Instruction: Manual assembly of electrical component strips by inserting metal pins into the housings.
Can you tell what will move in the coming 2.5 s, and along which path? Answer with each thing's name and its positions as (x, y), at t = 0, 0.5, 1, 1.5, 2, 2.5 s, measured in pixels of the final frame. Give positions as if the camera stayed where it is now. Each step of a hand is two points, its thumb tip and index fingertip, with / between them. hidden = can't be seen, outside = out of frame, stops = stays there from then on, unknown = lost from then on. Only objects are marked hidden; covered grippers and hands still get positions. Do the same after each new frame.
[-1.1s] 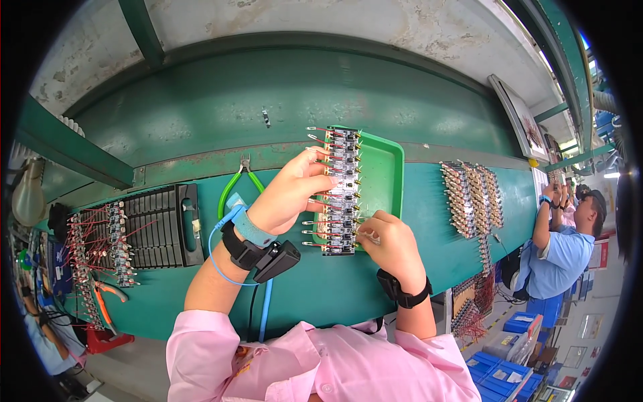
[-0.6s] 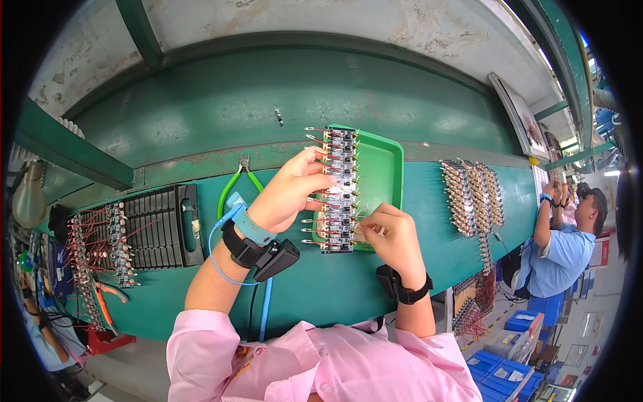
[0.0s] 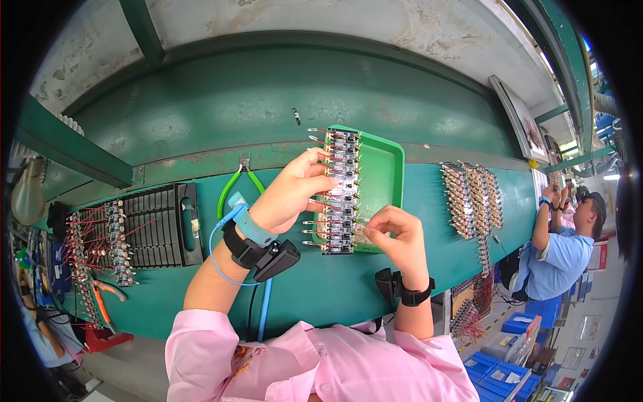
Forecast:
small metal pins: (368, 232) (365, 238) (361, 238) (361, 239) (362, 247) (361, 248)
right hand: (369, 231)/(372, 229) (367, 242)/(370, 237) (362, 244)/(364, 238) (363, 245)/(365, 239) (365, 252)/(366, 247) (364, 253)/(364, 247)

